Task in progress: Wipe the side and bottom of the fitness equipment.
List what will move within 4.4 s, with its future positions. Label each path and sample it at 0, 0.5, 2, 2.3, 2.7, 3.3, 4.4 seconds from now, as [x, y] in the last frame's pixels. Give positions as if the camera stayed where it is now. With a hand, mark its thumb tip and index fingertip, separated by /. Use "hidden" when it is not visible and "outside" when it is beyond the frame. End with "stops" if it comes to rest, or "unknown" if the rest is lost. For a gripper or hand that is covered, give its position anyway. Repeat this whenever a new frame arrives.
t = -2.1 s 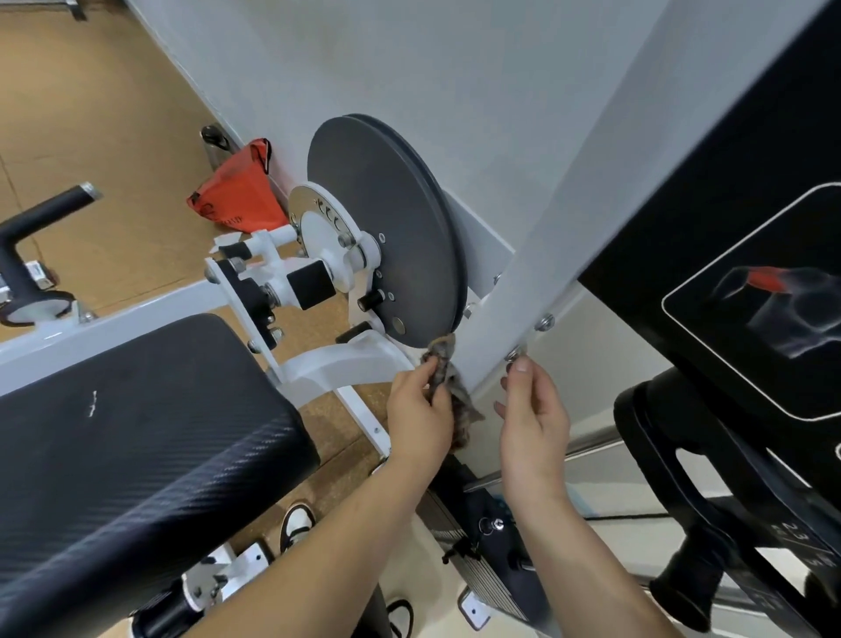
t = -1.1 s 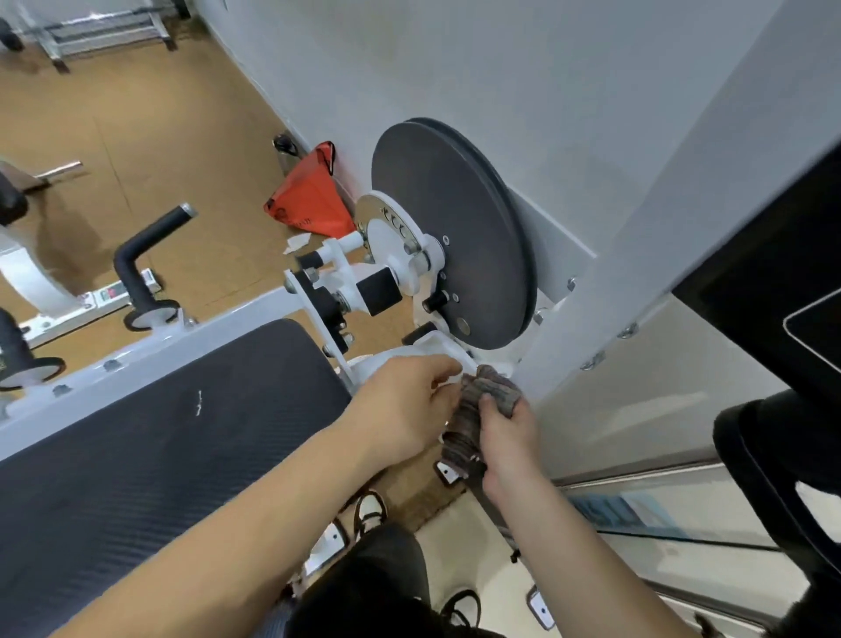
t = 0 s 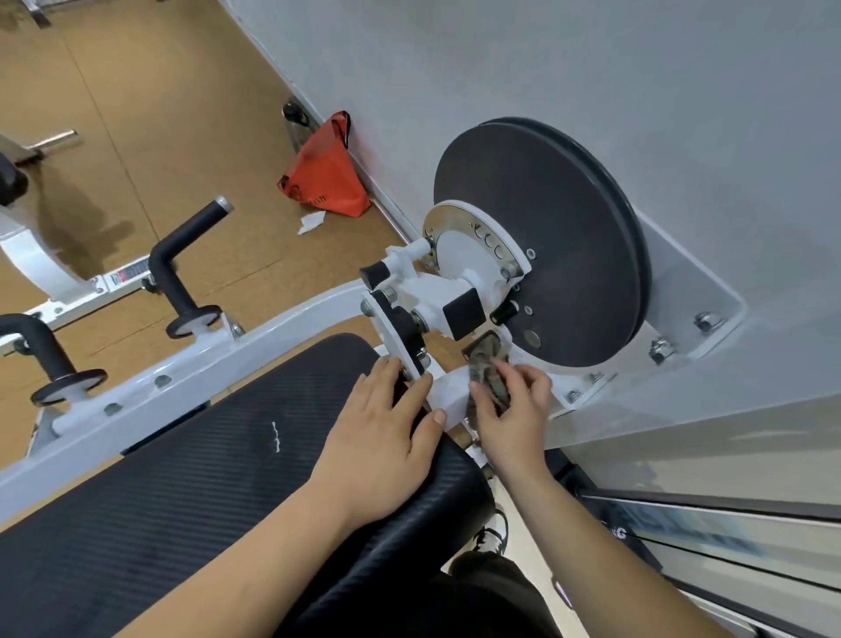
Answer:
gray-brown cleaning cloth: [485, 372] [471, 361] [479, 383] [486, 394] [478, 401] [528, 459] [766, 367]
left hand: [437, 406]/[430, 369] [440, 411]/[425, 361] [438, 414]/[426, 377] [437, 412]/[426, 376] [439, 413]/[428, 378] [439, 435]/[446, 420] [743, 374]/[755, 341]
right hand: [477, 384]/[488, 364] [465, 383]/[463, 364] [480, 416]/[467, 385] [495, 409]/[481, 388] [452, 414]/[460, 413] [527, 436]/[529, 434] [770, 446]/[733, 429]

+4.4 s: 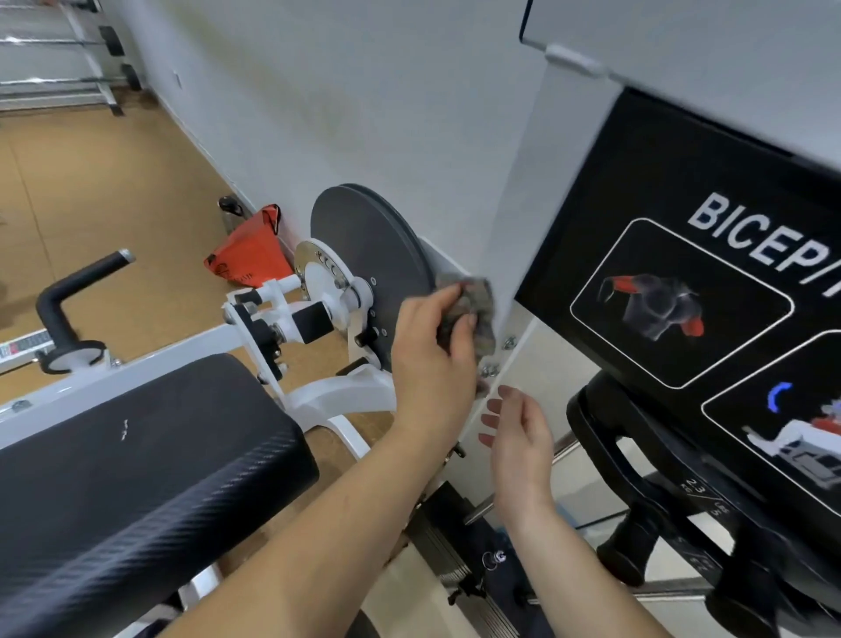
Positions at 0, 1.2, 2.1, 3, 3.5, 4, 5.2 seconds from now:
gray-brown cleaning cloth: [470, 316] [514, 346] [504, 342] [478, 400] [474, 411] [457, 420] [460, 294]
left hand: [461, 323]/[460, 298] [439, 349]/[454, 327] [457, 350]/[459, 310] [414, 400]/[421, 360] [415, 410]/[424, 377] [419, 418]/[430, 390] [447, 299]/[467, 294]
right hand: [515, 392]/[496, 386] [483, 368]/[516, 335] [486, 361]/[510, 321] [471, 412]/[490, 391] [469, 408]/[495, 378] [466, 424]/[478, 393] [475, 342]/[490, 337]

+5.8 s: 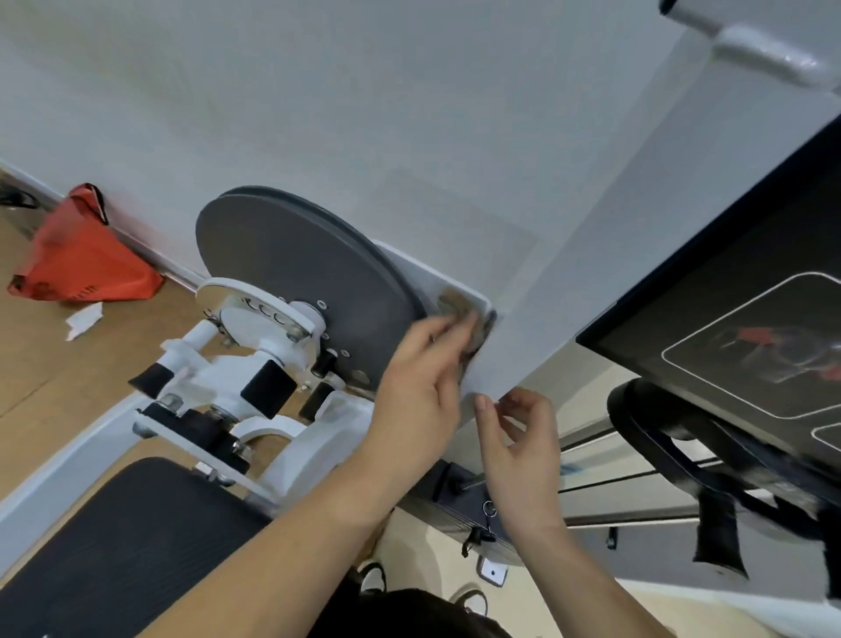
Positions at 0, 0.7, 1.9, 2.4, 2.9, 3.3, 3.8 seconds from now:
gray-brown cleaning cloth: [467, 320] [431, 383] [426, 411] [445, 437] [437, 424] [442, 437] [431, 433]
left hand: [444, 358]/[464, 311] [427, 404]/[447, 376] [421, 438]/[442, 419] [440, 454]/[439, 399] [455, 450]/[451, 422] [436, 437]/[430, 419] [435, 451]/[431, 433]
right hand: [482, 399]/[500, 393] [476, 431]/[477, 383] [474, 420]/[470, 379] [459, 416]/[438, 424] [468, 426]/[450, 436] [504, 454]/[492, 467] [479, 439]/[468, 438]

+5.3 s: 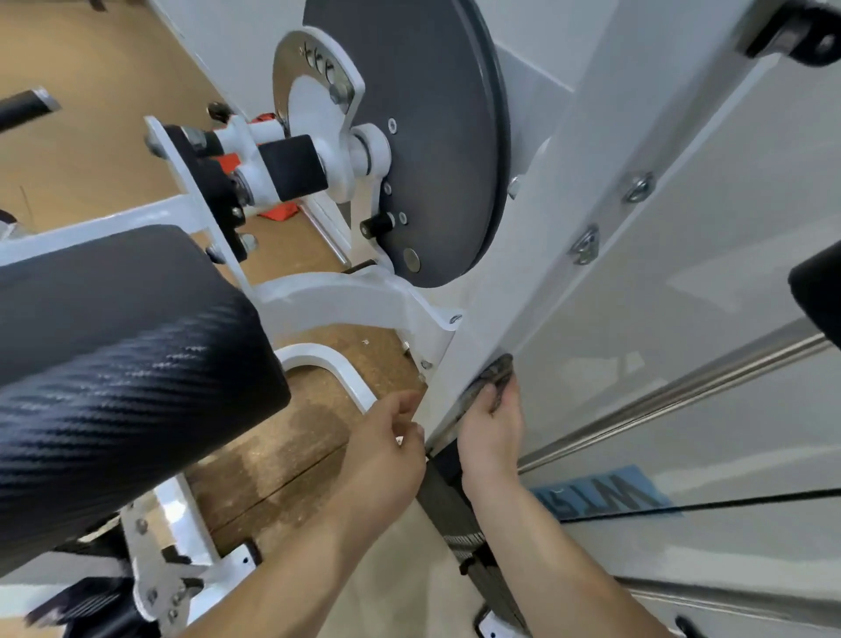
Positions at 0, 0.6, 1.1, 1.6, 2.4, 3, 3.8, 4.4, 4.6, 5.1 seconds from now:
gray-brown cleaning cloth: [485, 383] [469, 403] [455, 407] [435, 437] [442, 399] [429, 427] [429, 435] [432, 416] [442, 413] [411, 454]
left hand: [410, 422]/[427, 396] [422, 417]/[429, 397] [419, 408]/[425, 395] [427, 436]/[427, 406] [432, 401]/[437, 387] [421, 426]/[423, 414] [425, 434]/[424, 425] [428, 413]/[427, 400] [434, 411]/[433, 398] [407, 453]/[408, 438]
right hand: [491, 388]/[503, 363] [465, 413]/[487, 385] [450, 429]/[469, 400] [460, 439]/[434, 431] [498, 467]/[500, 481] [436, 479]/[443, 468] [442, 471]/[461, 461] [440, 467]/[461, 460] [439, 465]/[460, 459] [438, 467]/[440, 444]

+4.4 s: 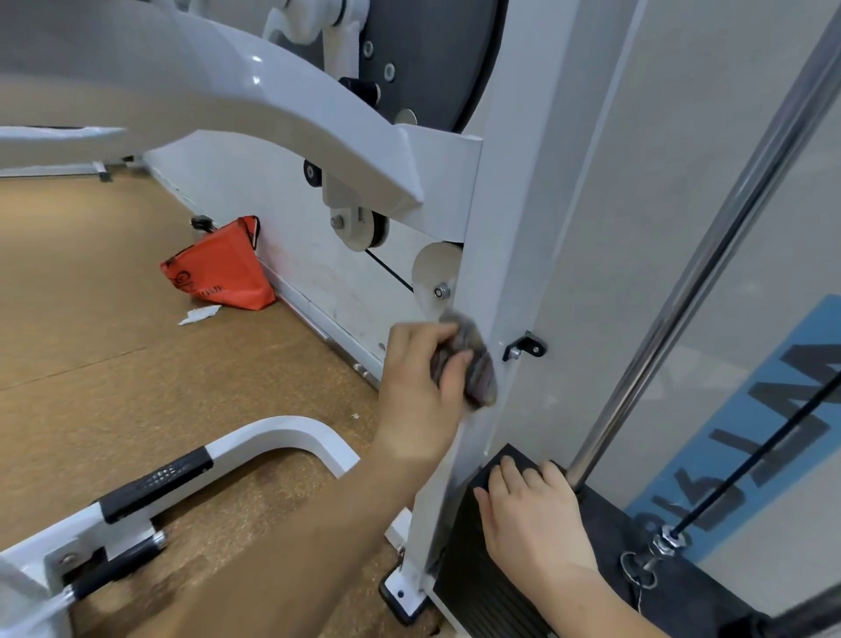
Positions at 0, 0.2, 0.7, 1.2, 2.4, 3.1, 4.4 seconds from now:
gray-brown cleaning cloth: [465, 358] [480, 344] [440, 447] [538, 302] [455, 465] [419, 426] [437, 510]
left hand: [457, 354]/[452, 331] [467, 345]/[462, 321] [433, 446]/[431, 419] [430, 384]/[427, 357] [432, 480]/[426, 433] [414, 421]/[404, 407] [435, 501]/[438, 491]
right hand: [486, 489]/[514, 485] [485, 489]/[513, 486] [486, 464]/[482, 431] [540, 318]/[553, 296] [476, 445]/[474, 469] [476, 472]/[472, 489] [468, 493]/[474, 505]

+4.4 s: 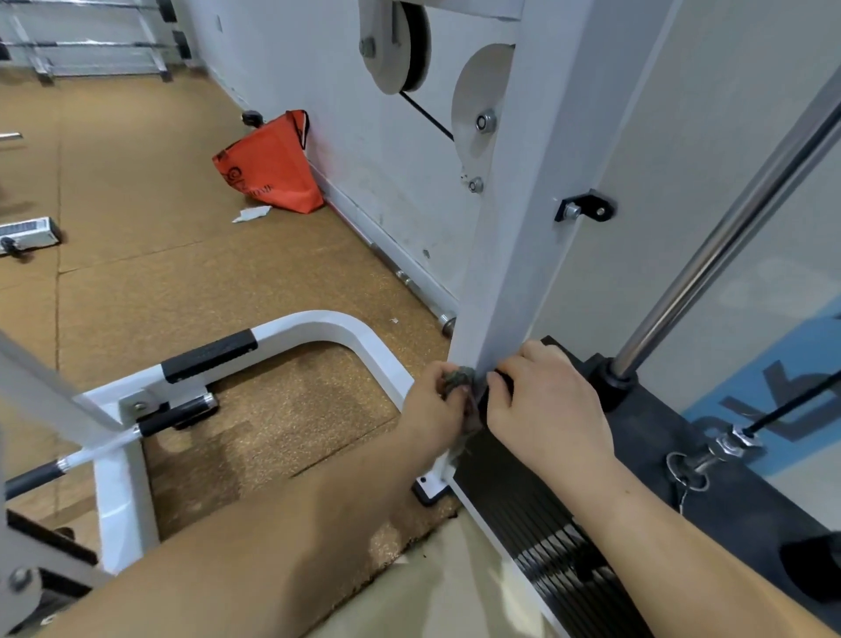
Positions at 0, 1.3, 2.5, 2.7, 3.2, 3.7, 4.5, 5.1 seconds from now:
gray-brown cleaning cloth: [461, 393] [440, 410] [432, 471] [419, 463] [432, 486] [443, 495] stops
left hand: [460, 385]/[465, 375] [440, 405]/[441, 394] [430, 472]/[428, 463] [421, 475]/[418, 463] [436, 496]/[435, 485] [431, 494]/[438, 483] [434, 498]/[438, 480] [448, 495]/[447, 481]
right hand: [496, 372]/[501, 388] [442, 483]/[449, 454] [452, 520]/[449, 511] [447, 542]/[449, 528] [444, 560]/[446, 550] [448, 557]/[447, 549] [468, 531]/[460, 539] [474, 555]/[475, 567]

